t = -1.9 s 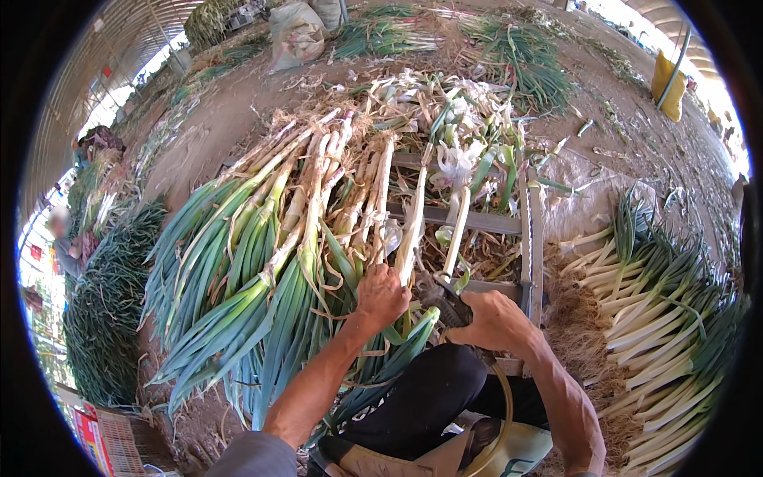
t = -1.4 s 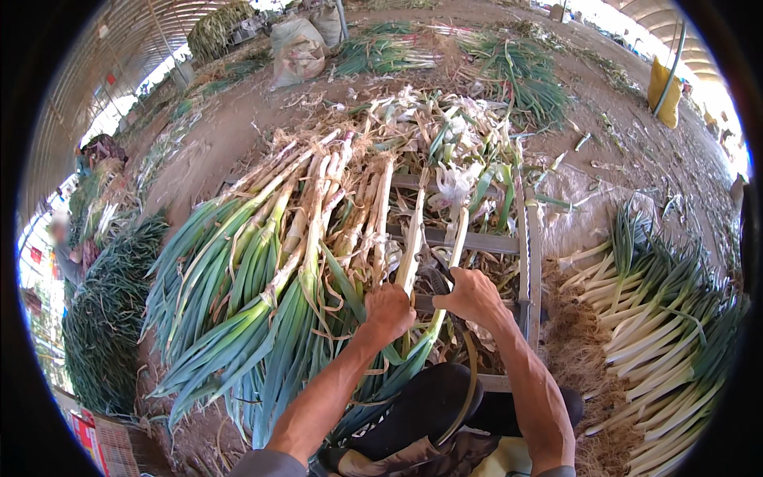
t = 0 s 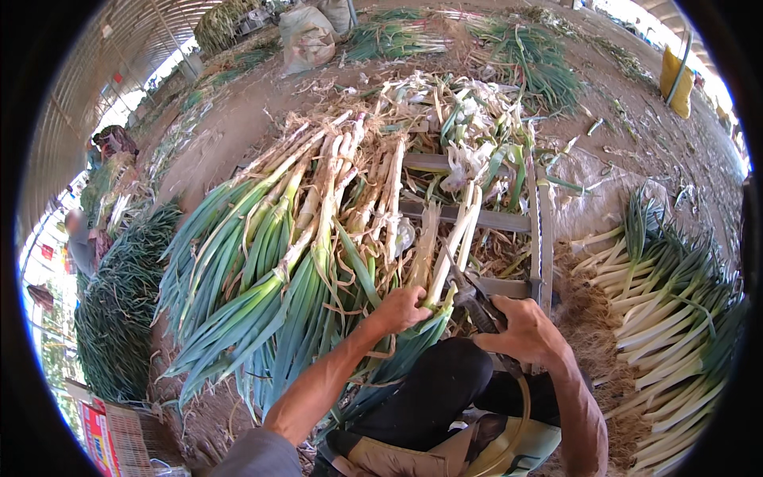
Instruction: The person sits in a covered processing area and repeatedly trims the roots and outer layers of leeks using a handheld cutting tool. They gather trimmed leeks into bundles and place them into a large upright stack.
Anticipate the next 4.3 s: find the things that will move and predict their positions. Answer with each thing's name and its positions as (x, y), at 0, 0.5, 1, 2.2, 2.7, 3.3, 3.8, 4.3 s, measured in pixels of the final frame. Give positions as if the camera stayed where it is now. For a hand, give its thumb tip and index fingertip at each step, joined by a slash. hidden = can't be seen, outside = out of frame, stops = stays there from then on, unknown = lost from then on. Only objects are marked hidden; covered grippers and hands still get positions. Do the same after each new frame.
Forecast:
dark air gun with hose: (479, 308) (488, 325) (476, 308) (436, 307) (429, 262) (413, 212) (429, 221) (470, 268)
leek with white stalk: (441, 274) (434, 260) stops
leek with white stalk: (392, 221) (392, 221) (392, 221) (392, 221) (395, 226) (397, 220) (397, 212) (424, 241)
left hand: (431, 313)/(420, 300) (437, 207)/(434, 207) (425, 293)/(418, 275) (416, 192)/(411, 194) (398, 268)/(387, 249) (400, 263)/(386, 243) (401, 243)/(397, 242) (420, 280)/(412, 275)
right hand: (481, 340)/(499, 321) (493, 355)/(510, 339) (477, 337)/(496, 321) (447, 336)/(465, 316) (433, 288)/(448, 270) (419, 232)/(433, 226) (433, 245)/(445, 237) (471, 299)/(489, 283)

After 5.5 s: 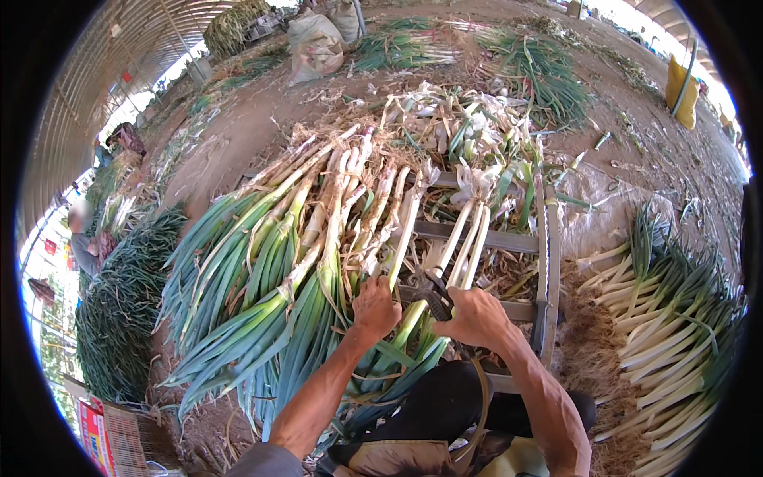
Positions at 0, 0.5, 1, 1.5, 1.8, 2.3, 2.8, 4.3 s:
dark air gun with hose: (436, 298) (430, 243) (445, 312) (426, 325) (430, 334) (406, 309) (427, 299) (427, 305)
slender leek: (402, 247) (401, 244) (398, 248) (424, 259) (424, 259) (424, 259) (424, 259) hidden
thin curved leek: hidden hidden (382, 237) (382, 237) (375, 247) (380, 237) (403, 231) (409, 240)
left hand: (393, 304)/(384, 288) (391, 308)/(382, 283) (387, 293)/(380, 278) (380, 306)/(377, 291) (374, 306)/(369, 287) (369, 297)/(369, 261) (383, 266)/(381, 271) (378, 262)/(370, 256)
right hand: (440, 327)/(457, 308) (434, 264)/(450, 258) (453, 345)/(467, 328) (440, 356)/(455, 336) (443, 365)/(459, 346) (417, 339)/(433, 317) (435, 329)/(452, 313) (436, 336)/(453, 318)

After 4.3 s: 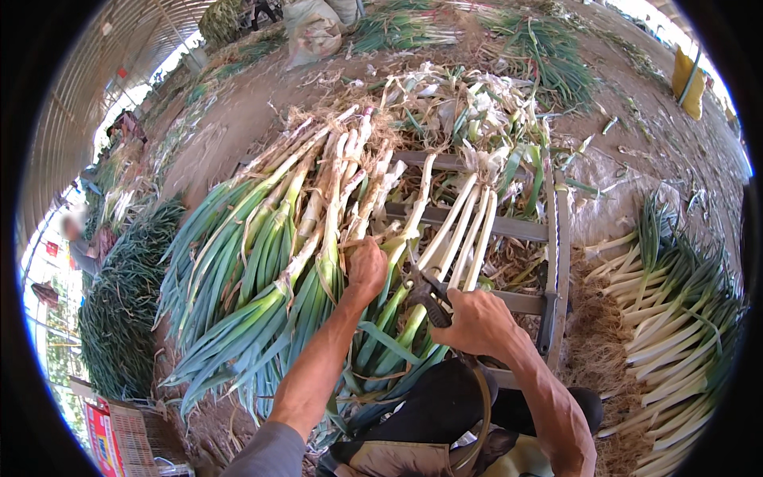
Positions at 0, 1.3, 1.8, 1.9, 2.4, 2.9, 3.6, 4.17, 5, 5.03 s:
dark air gun with hose: (430, 298) (435, 231) (444, 252) (445, 269) (402, 316) (420, 305) (416, 302) (434, 254) (434, 280) (435, 287)
thin curved leek: (411, 227) (409, 234) (416, 229) (437, 227) (432, 240) (432, 240) hidden hidden hidden hidden
leek with loose skin: (367, 209) (367, 209) (367, 209) (367, 209) (361, 216) (403, 221) (388, 238) (392, 226) (388, 232) (387, 233)
left hand: (379, 250)/(370, 244) (381, 258)/(383, 242) (407, 261)/(399, 257) (419, 273)/(411, 267) (355, 269)/(349, 249) (385, 263)/(382, 250) (376, 285)/(365, 267) (382, 270)/(373, 260) (384, 272)/(365, 245) (385, 272)/(365, 243)
right hand: (440, 331)/(458, 311) (441, 260)/(457, 254) (450, 286)/(467, 278) (453, 302)/(471, 289) (417, 346)/(432, 323) (428, 340)/(448, 316) (425, 337)/(444, 317) (433, 277)/(452, 270) (443, 316)/(457, 302) (443, 324)/(458, 309)

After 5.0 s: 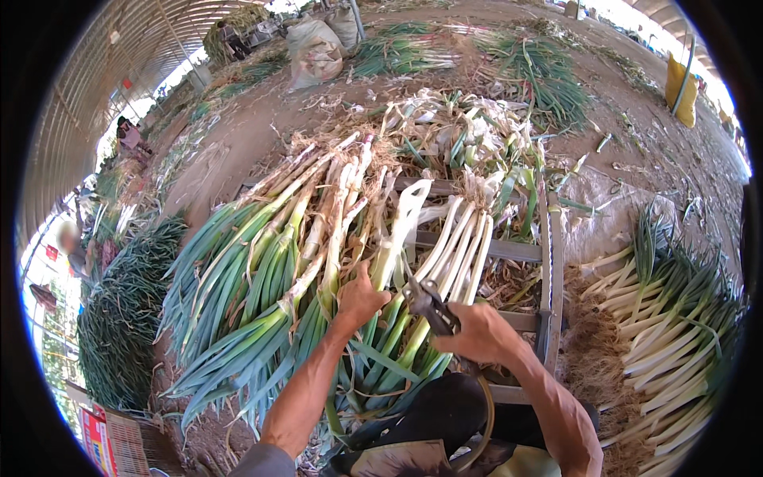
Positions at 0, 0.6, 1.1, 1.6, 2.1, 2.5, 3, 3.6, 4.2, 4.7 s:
dark air gun with hose: (433, 308) (441, 290) (383, 356) (369, 302) (356, 251) (354, 229) (404, 332) (409, 370) (424, 347) (357, 382)
leek with loose skin: (387, 256) (398, 283) (373, 281) (373, 281) (373, 281) (373, 281) (373, 281) (373, 281) hidden hidden
thick leafy leek: (333, 253) (333, 253) (329, 271) (326, 270) (324, 262) (332, 249) (324, 244) (339, 261) (357, 326) (357, 326)
large leek with fanned leaves: (293, 297) (293, 297) (293, 297) (293, 297) (293, 297) (293, 297) (293, 297) (293, 297) (293, 297) (285, 312)
left hand: (385, 294)/(365, 266) (391, 325)/(381, 312) (333, 308)/(320, 291) (317, 287)/(319, 277) (335, 295)/(324, 275) (347, 290)/(332, 279) (353, 274)/(339, 265) (354, 284)/(334, 247) (359, 320)/(354, 298) (302, 321)/(293, 302)
right hand: (441, 342)/(454, 328) (446, 325)/(466, 310) (402, 387)/(418, 361) (382, 331)/(398, 312) (366, 281)/(381, 272) (359, 256)/(375, 250) (415, 375)/(429, 347) (424, 412)/(440, 375) (424, 390)/(444, 360) (372, 416)/(392, 387)

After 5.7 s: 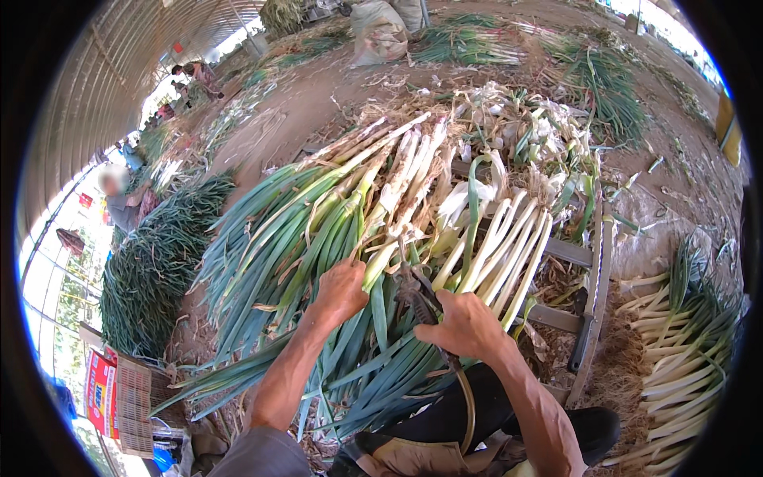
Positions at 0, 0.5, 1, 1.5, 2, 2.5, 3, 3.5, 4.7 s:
dark air gun with hose: (420, 298) (419, 297) (419, 292) (435, 254) (450, 274) (477, 289) (532, 301) (544, 310) (522, 294)
large leek with fanned leaves: (376, 266) (375, 263) (382, 260) (385, 257) (382, 256) (384, 221) (447, 267) (460, 249) (443, 244)
left hand: (356, 289)/(356, 279) (357, 290)/(361, 273) (358, 289)/(363, 270) (356, 289)/(360, 274) (368, 284)/(361, 254) (378, 245)/(368, 215) (431, 289)/(420, 278) (451, 266)/(442, 254) (443, 264)/(439, 255)
right hand: (424, 330)/(445, 315) (423, 326)/(448, 314) (421, 322)/(445, 310) (434, 279)/(451, 285) (446, 300)/(464, 301) (469, 325)/(487, 312) (522, 332)/(541, 325) (532, 339)/(544, 332) (520, 328)/(538, 312)

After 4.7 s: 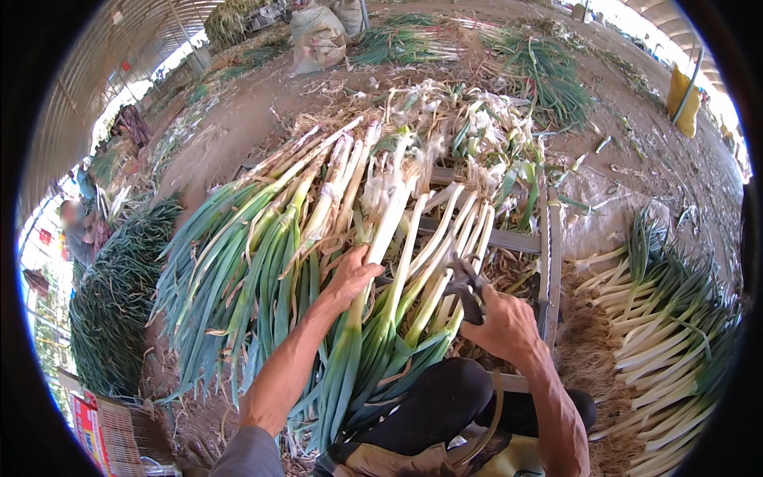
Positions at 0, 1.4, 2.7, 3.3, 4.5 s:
dark air gun with hose: (467, 290) (514, 304) (514, 304) (514, 304) hidden
bundle of peeled leeks: hidden (429, 270) (442, 266) (406, 281) (384, 317)
left hand: (384, 269)/(381, 260) (419, 274)/(415, 261) (452, 324)/(441, 259) (392, 346)/(411, 298) (374, 379)/(385, 335)
right hand: (469, 324)/(487, 305) (457, 272)/(464, 271) (437, 273)/(453, 255) (407, 317)/(436, 298) (475, 189)/(465, 174)

